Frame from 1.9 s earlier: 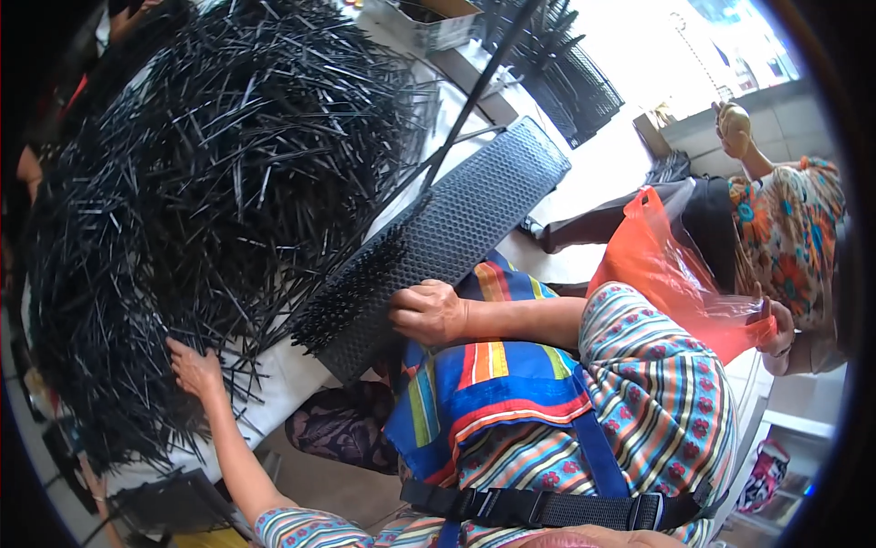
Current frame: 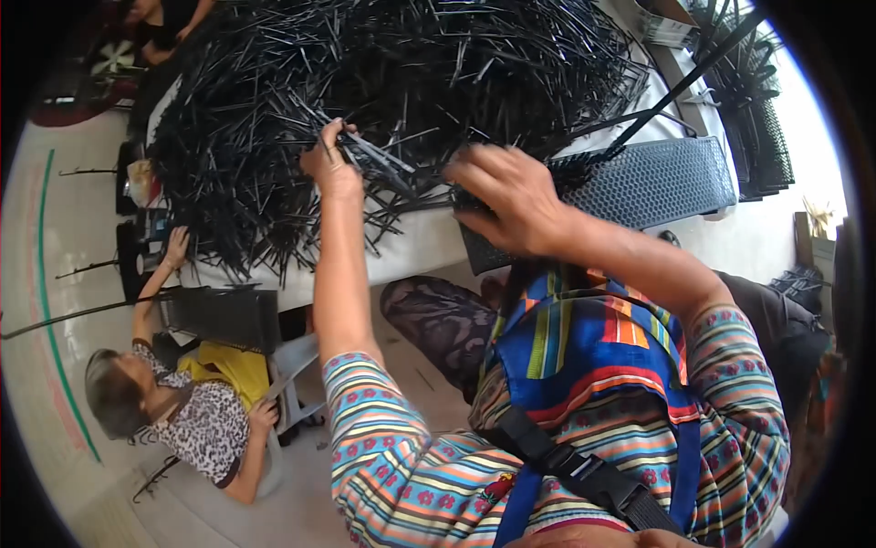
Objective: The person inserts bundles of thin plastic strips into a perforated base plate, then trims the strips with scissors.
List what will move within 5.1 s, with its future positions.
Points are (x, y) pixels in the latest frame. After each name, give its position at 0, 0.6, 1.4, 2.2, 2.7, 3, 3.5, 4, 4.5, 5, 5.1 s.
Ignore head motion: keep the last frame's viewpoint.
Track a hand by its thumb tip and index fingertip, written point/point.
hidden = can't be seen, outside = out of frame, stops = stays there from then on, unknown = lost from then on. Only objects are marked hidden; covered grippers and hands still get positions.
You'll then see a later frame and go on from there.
bundle of thin black plastic strips: (359, 148) (341, 116) (355, 118) (393, 141) (379, 174) (404, 197) (395, 199) (349, 154) (389, 202) (461, 286) (475, 290)
left hand: (338, 122)/(330, 123) (367, 113)/(358, 108) (357, 102)/(344, 100) (414, 154)/(420, 140) (405, 167)/(393, 157) (443, 188)/(407, 185) (406, 191)/(396, 177) (337, 137)/(336, 128) (372, 192)/(370, 167) (477, 289)/(476, 263) (491, 296)/(491, 278)
right hand: (469, 214)/(456, 177) (398, 153)/(398, 132) (396, 98)/(390, 121) (372, 64)/(365, 80) (370, 111)/(385, 103) (374, 188)/(393, 184) (380, 209)/(383, 171) (452, 243)/(449, 232) (459, 202)/(439, 224) (523, 234)/(519, 205) (535, 242)/(534, 191)

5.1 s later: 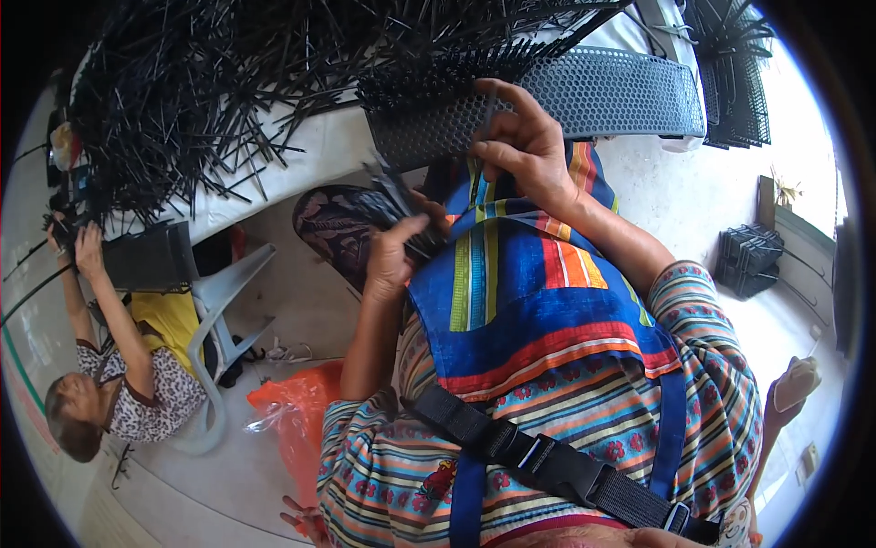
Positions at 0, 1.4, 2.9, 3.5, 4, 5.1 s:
bundle of thin black plastic strips: (402, 212) (442, 181) (438, 185) (437, 181) (431, 179) (433, 175)
left hand: (422, 219)/(422, 198) (465, 193)/(464, 182) (456, 191)/(456, 176) (462, 197)/(463, 184) (461, 194)/(458, 184) (460, 199)/(456, 177)
right hand: (479, 151)/(479, 89) (473, 81)/(469, 59) (501, 82)/(501, 71) (485, 90)/(480, 76) (471, 97)/(471, 81) (468, 165)/(466, 140)

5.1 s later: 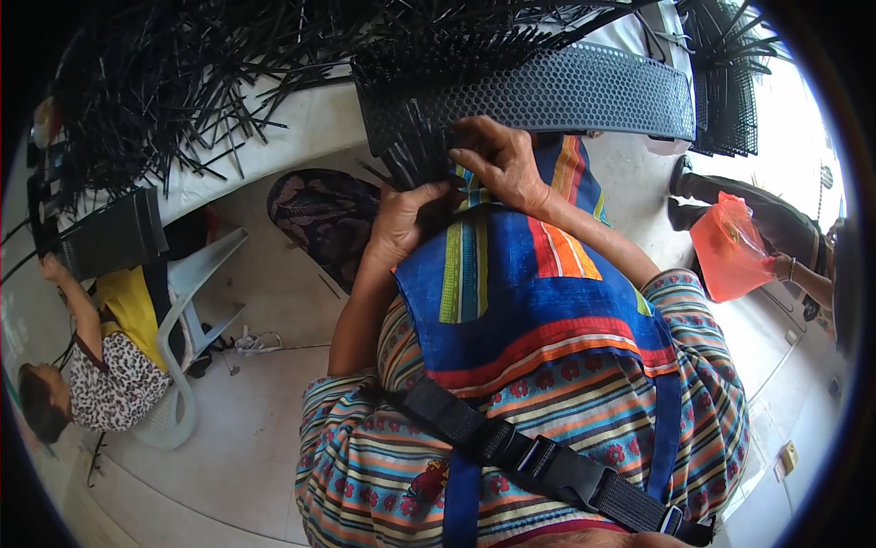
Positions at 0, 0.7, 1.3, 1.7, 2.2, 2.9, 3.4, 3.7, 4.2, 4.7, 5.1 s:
bundle of thin black plastic strips: (420, 162) (412, 163) (369, 173) (383, 170) (387, 167) (403, 177) (394, 174) (388, 172) (399, 173) stops
left hand: (447, 187)/(443, 165) (441, 188)/(438, 163) (396, 173)/(399, 170) (406, 180)/(409, 176) (408, 178)/(408, 170) (426, 186)/(425, 173) (423, 181)/(423, 174) (416, 180)/(414, 167) (421, 176)/(422, 165) stops
right hand: (457, 153)/(457, 128) (435, 152)/(432, 133) (449, 128)/(454, 105) (386, 77)/(382, 64) (377, 99)/(358, 90) (414, 133)/(414, 133) (421, 127)/(420, 125) (439, 81)/(442, 72) (422, 71)/(418, 61) (409, 74)/(408, 60) (398, 68)/(394, 56)

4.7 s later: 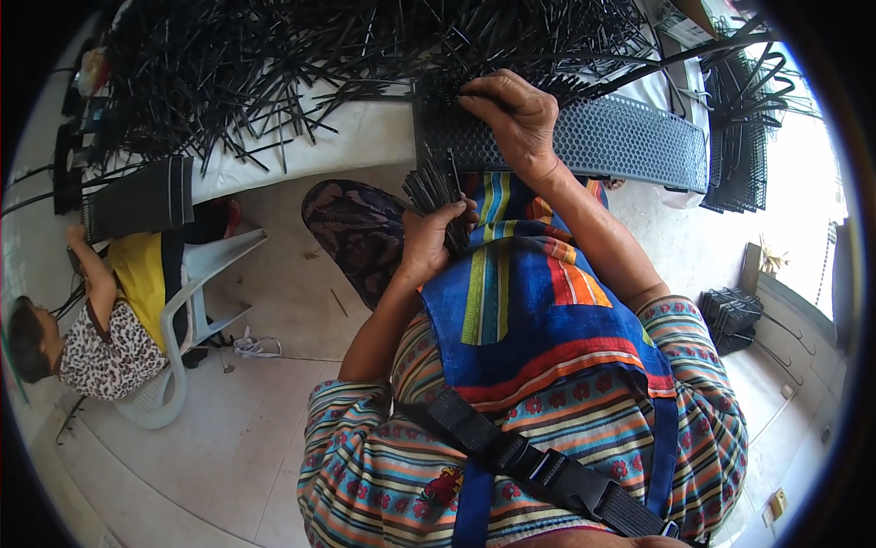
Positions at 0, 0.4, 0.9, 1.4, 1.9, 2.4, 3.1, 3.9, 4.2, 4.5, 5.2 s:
left hand: (461, 204)/(462, 199) (461, 206)/(462, 199) (450, 203)/(452, 192) (459, 200)/(462, 187) (458, 199)/(460, 190) (454, 202)/(455, 192) (459, 201)/(458, 190) (471, 217)/(469, 199) (469, 222)/(468, 202) (462, 208)/(463, 198) (451, 184)/(477, 188)
right hand: (465, 104)/(467, 91) (455, 97)/(454, 85) (429, 89)/(428, 77) (424, 88)/(423, 79) (416, 94)/(417, 84) (449, 145)/(455, 130) (457, 97)/(460, 84) (470, 143)/(472, 146) (472, 137)/(473, 140) (485, 128)/(483, 129) (484, 134)/(484, 137)

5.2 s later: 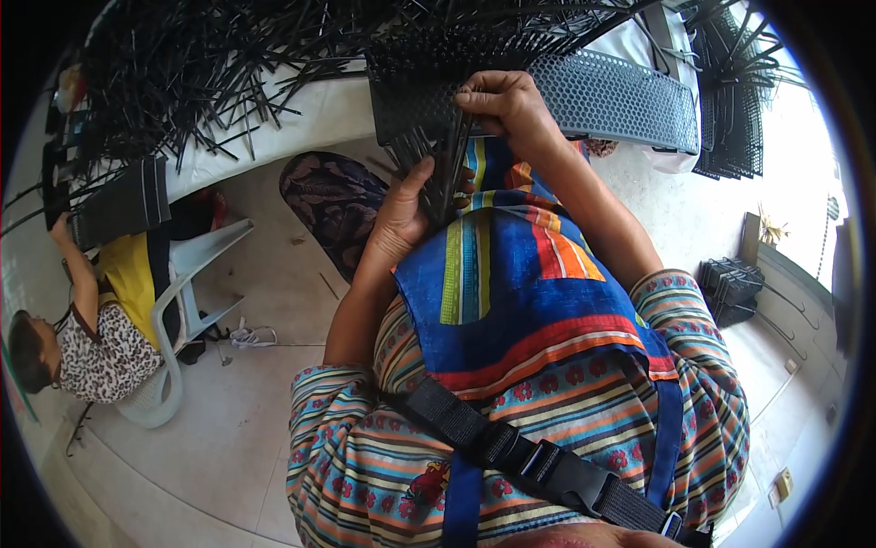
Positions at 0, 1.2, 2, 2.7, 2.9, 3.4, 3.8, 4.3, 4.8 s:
left hand: (425, 153)/(456, 156) (451, 174)/(448, 160) (455, 186)/(458, 175) (439, 164)/(441, 151) (445, 171)/(448, 158) (449, 174)/(451, 158) (455, 177)/(457, 158) (449, 169)/(449, 157) (456, 173)/(457, 162)
right hand: (457, 98)/(458, 101) (491, 113)/(490, 118) (476, 117)/(472, 116) (469, 76)/(472, 68) (472, 81)/(472, 70) (424, 74)/(426, 63) (450, 127)/(456, 126) (483, 65)/(487, 56) (465, 74)/(467, 65)

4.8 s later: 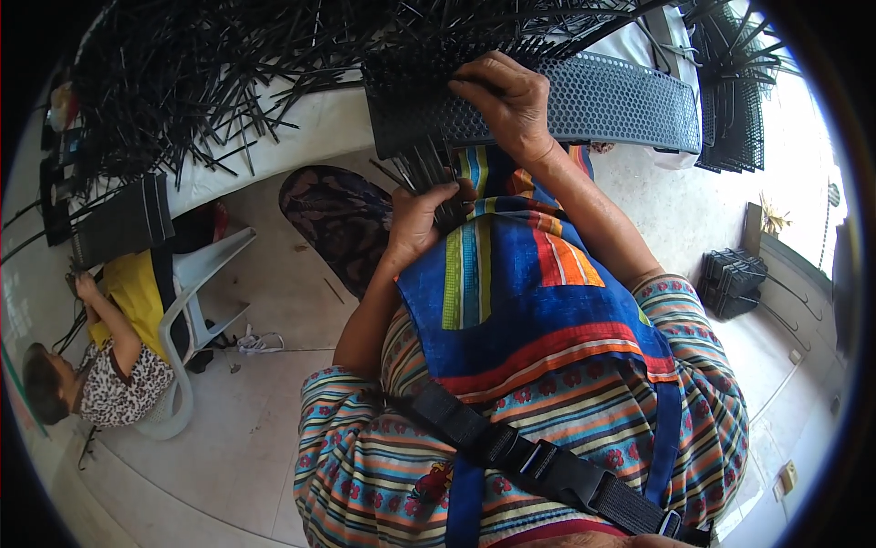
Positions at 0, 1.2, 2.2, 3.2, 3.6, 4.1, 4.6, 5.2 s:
bundle of thin black plastic strips: (430, 174) (431, 172) (435, 167) (440, 167) (444, 174) (443, 169) stops
right hand: (458, 85)/(460, 76) (468, 144)/(468, 149) (510, 82)/(511, 73) (474, 92)/(475, 81) (481, 133)/(492, 142) (509, 78)/(510, 68) (502, 85)/(501, 75) (486, 81)/(483, 69)

